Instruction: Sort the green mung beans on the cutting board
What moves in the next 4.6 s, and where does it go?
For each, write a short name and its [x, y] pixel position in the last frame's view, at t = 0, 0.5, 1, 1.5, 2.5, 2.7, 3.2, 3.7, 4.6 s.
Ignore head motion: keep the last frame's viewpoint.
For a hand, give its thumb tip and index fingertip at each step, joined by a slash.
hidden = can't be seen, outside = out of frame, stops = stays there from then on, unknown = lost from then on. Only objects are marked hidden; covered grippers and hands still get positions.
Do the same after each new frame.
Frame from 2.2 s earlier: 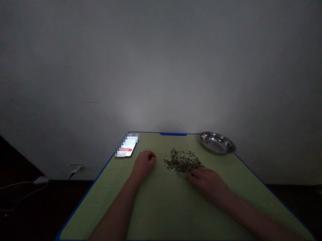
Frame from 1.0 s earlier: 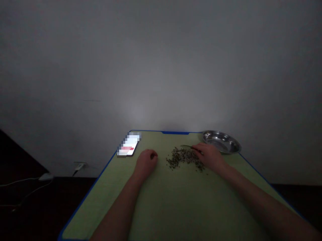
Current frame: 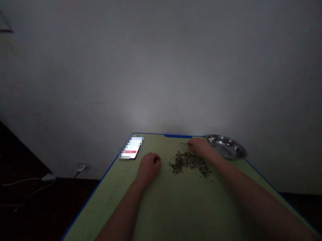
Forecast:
clear plastic protractor: [187, 146] [190, 161] [197, 167] [196, 166] [200, 158] [195, 165] [199, 176] [210, 174] [224, 184]
pile of green mung beans: [190, 163] [186, 165] [187, 167] [187, 167] [189, 167] [188, 167] [188, 170] [192, 173] [194, 172]
right hand: [190, 145]/[190, 146] [195, 159]/[194, 163] [202, 167]/[198, 169] [200, 164]/[196, 166] [204, 158]/[202, 161] [203, 166]/[200, 167] [208, 175]/[200, 176] [215, 172]/[208, 173] [233, 185]/[224, 178]

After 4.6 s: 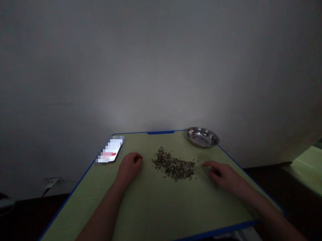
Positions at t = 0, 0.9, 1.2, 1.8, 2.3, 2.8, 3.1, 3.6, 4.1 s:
clear plastic protractor: [202, 172] [201, 183] [200, 187] [197, 188] [199, 186] [200, 183] [200, 182] [197, 181] [198, 187]
right hand: [209, 171]/[203, 167] [207, 183]/[200, 178] [206, 185]/[198, 181] [204, 187]/[196, 181] [205, 185]/[198, 179] [206, 182]/[199, 177] [205, 182]/[198, 176] [202, 181]/[196, 177] [204, 185]/[196, 180]

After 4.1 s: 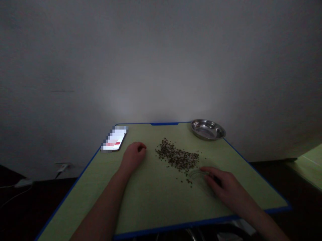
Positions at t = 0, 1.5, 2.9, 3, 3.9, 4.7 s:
clear plastic protractor: [200, 177] [189, 167] [187, 166] [186, 166] [180, 164] [181, 166]
right hand: [206, 176]/[198, 170] [195, 167]/[188, 161] [192, 167]/[185, 163] [191, 166]/[185, 161] [187, 164]/[181, 160] [185, 165]/[179, 161]

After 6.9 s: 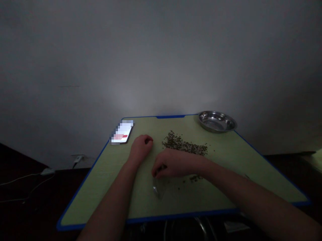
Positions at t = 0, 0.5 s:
clear plastic protractor: [159, 186] [178, 182]
right hand: [158, 176]/[153, 180] [175, 175]/[171, 176]

